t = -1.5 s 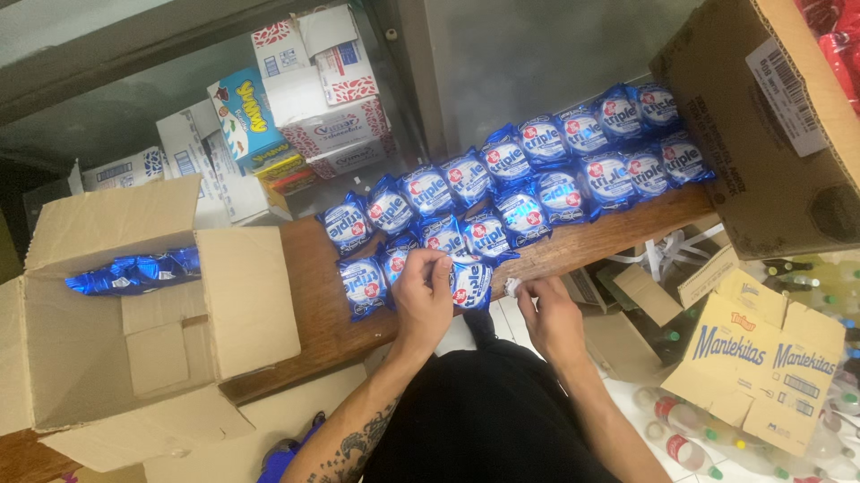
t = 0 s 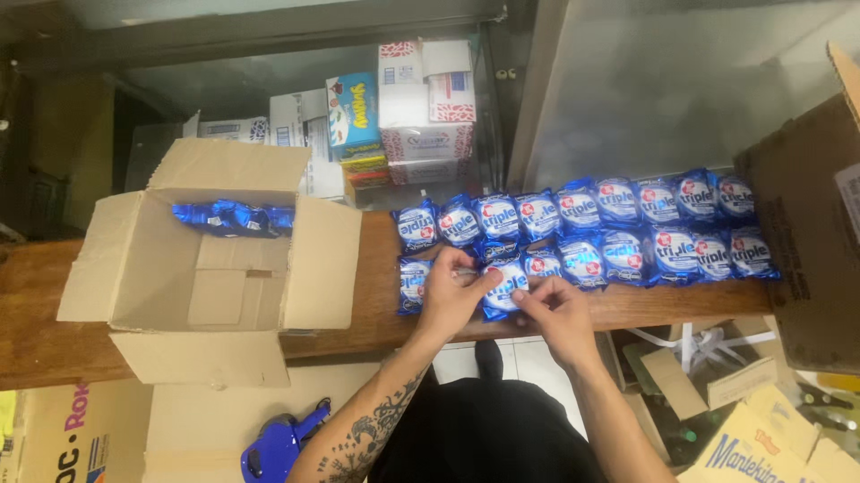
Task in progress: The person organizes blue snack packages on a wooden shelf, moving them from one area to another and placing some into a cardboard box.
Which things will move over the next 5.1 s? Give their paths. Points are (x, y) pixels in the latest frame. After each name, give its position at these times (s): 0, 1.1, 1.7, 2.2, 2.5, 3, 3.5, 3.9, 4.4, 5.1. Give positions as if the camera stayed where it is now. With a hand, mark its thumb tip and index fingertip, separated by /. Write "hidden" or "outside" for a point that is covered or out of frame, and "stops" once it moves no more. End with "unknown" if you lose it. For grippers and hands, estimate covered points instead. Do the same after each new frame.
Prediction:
blue Triple snack packet: (504, 288) (295, 251) (295, 251) (295, 251) (295, 251) (295, 251) (295, 251) hidden hidden hidden
blue Triple snack packet: (242, 219) (242, 219) (271, 230) (245, 271) (252, 288) (361, 280) (499, 309) (528, 314) (540, 318) (534, 323)
left hand: (501, 278)/(471, 265) (260, 250)/(258, 233) (254, 233)/(262, 227) (230, 290)/(227, 294) (244, 309)/(245, 301) (327, 283)/(334, 283) (466, 289)/(475, 288) (507, 312)/(504, 282) (538, 308)/(537, 284) (538, 290)/(534, 293)
right hand: (512, 294)/(530, 303) (514, 318)/(524, 324) unknown

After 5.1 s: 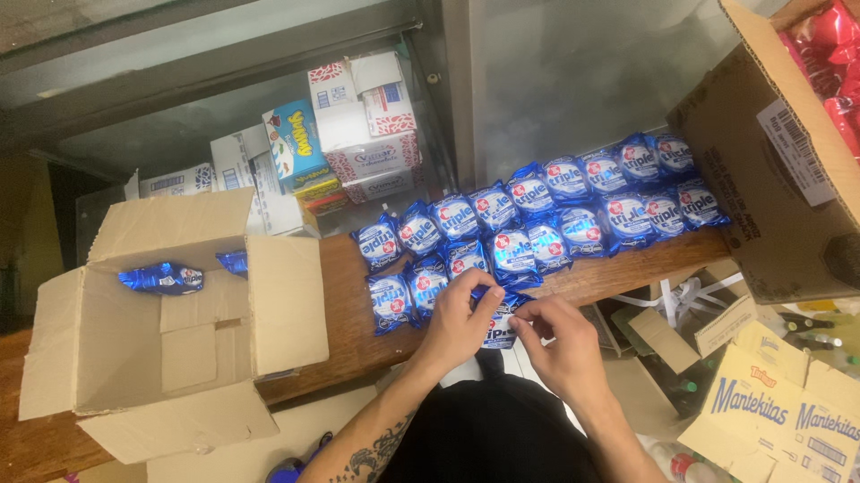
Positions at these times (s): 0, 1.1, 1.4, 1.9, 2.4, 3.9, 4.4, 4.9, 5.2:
blue Triple snack packet: (501, 322) (500, 321) (496, 323) (502, 320) (487, 322) (507, 324) (469, 335) (453, 340) (447, 340)
left hand: (500, 288)/(498, 291) (495, 282)/(487, 288) (512, 290)/(507, 288) (511, 283)/(504, 285) (489, 287)/(483, 286) (505, 289)/(501, 298) (467, 295)/(464, 300) (453, 304)/(451, 303) (449, 301)/(445, 303)
right hand: (513, 322)/(518, 323) (519, 315)/(518, 308) (516, 318)/(517, 316) (519, 307)/(523, 301) (504, 318)/(507, 305) (523, 322)/(521, 321) (490, 335)/(490, 336) (478, 338)/(476, 339) (469, 354)/(463, 333)

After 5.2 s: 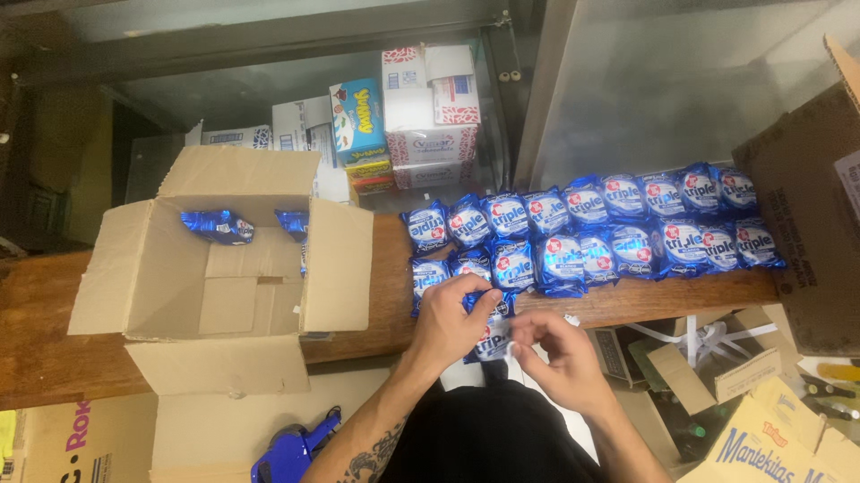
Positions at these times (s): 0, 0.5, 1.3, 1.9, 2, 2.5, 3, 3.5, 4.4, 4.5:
left hand: (499, 292)/(493, 294) (504, 290)/(503, 290) (516, 293)/(521, 295) (521, 290)/(525, 292) (521, 292)/(526, 294) (523, 294)/(524, 297) (528, 300)/(531, 301) (526, 288)/(525, 288) (527, 293)/(530, 298) (526, 292)/(529, 297)
right hand: (512, 347)/(509, 326) (506, 328)/(498, 312) (524, 336)/(528, 330) (519, 335)/(525, 331) (518, 337)/(525, 335) (518, 341)/(521, 333) (520, 332)/(524, 334) (522, 321)/(524, 322) stops

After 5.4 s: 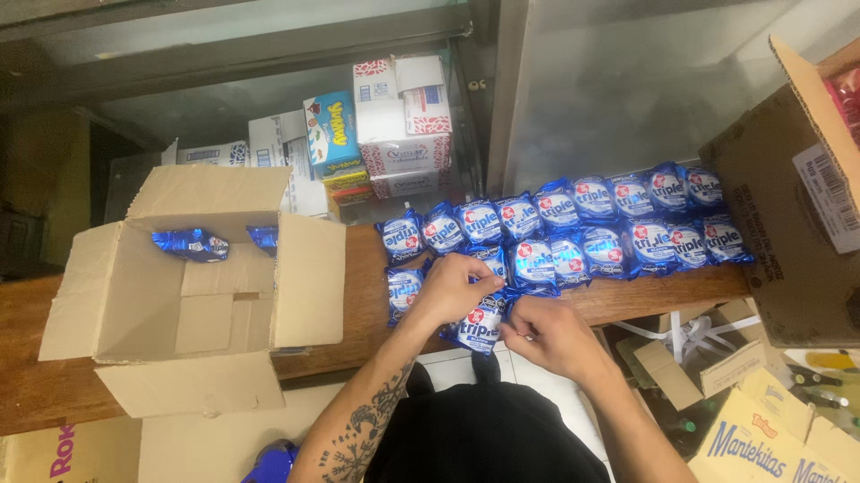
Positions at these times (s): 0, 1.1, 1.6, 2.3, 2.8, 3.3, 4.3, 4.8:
blue Triple snack packet: (478, 323) (494, 317) (499, 321) (491, 318) (492, 317) (492, 316) (538, 343) (528, 350)
left hand: (499, 279)/(499, 282) (511, 279)/(511, 282) (518, 282)/(518, 285) (508, 281)/(508, 284) (511, 279)/(510, 283) (512, 279)/(510, 284) (561, 324)/(571, 323) (557, 332)/(559, 320)
right hand: (501, 329)/(525, 336) (537, 325)/(547, 341) (557, 325)/(575, 336) (548, 335)/(561, 331) (563, 336)/(588, 346) (591, 328)/(584, 347) (573, 329)/(572, 332) (556, 321)/(552, 322)

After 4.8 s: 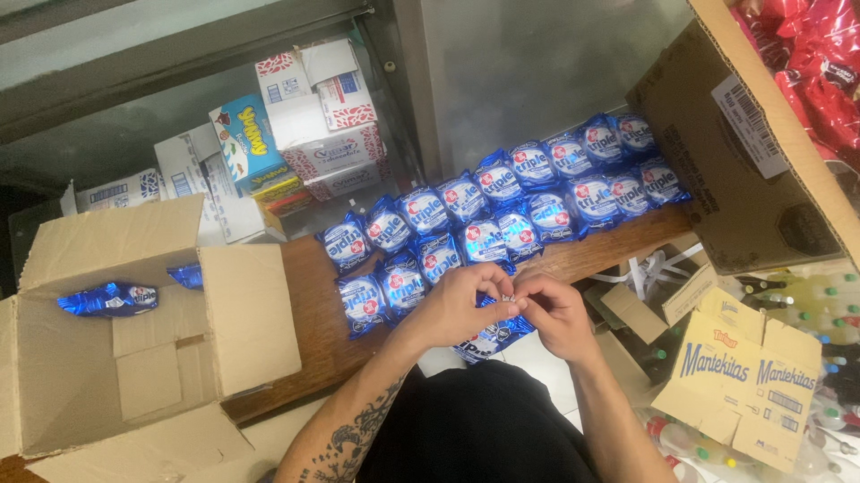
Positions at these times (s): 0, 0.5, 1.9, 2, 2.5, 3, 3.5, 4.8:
blue Triple snack packet: (489, 335) (489, 331) (454, 322) (457, 315) (472, 314) (467, 320) stops
left hand: (513, 312)/(513, 298) (506, 306)/(512, 303) (477, 288)/(478, 278) (475, 279)/(474, 268) (478, 266)/(483, 260) (483, 272)/(489, 264) stops
right hand: (513, 299)/(510, 299) (512, 294)/(509, 295) (514, 315)/(517, 308) (517, 307)/(517, 293) (491, 309)/(486, 299) (481, 315)/(476, 306) (487, 307)/(493, 309) (494, 312)/(490, 301)

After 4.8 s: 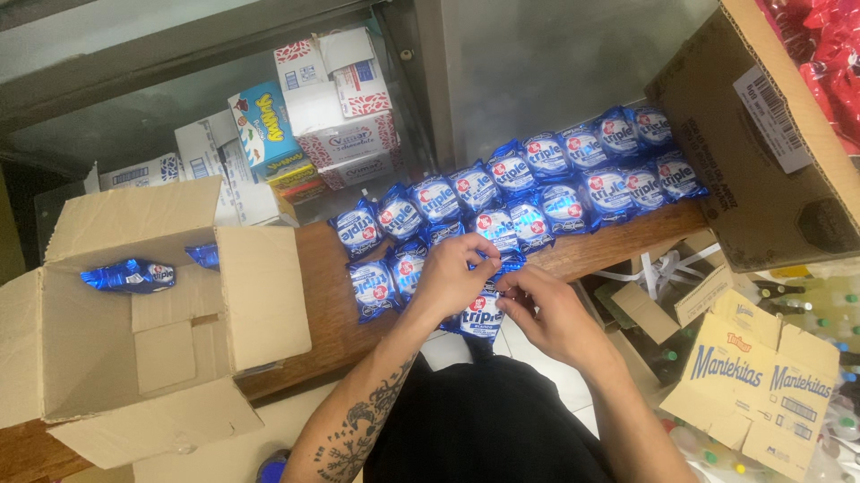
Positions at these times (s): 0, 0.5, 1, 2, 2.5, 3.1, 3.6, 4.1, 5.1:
left hand: (494, 263)/(500, 255) (497, 270)/(506, 262) (495, 270)/(505, 263) (496, 273)/(503, 264) (500, 272)/(509, 262) (501, 273)/(509, 263) (510, 277)/(517, 268) (504, 270)/(512, 260) (478, 247)/(472, 241)
right hand: (503, 301)/(500, 290) (497, 312)/(502, 307) (497, 314)/(495, 303) (491, 318)/(497, 318) (498, 319)/(499, 309) (504, 315)/(494, 305) (512, 317)/(518, 319) (505, 309)/(515, 312) (511, 281)/(508, 271)

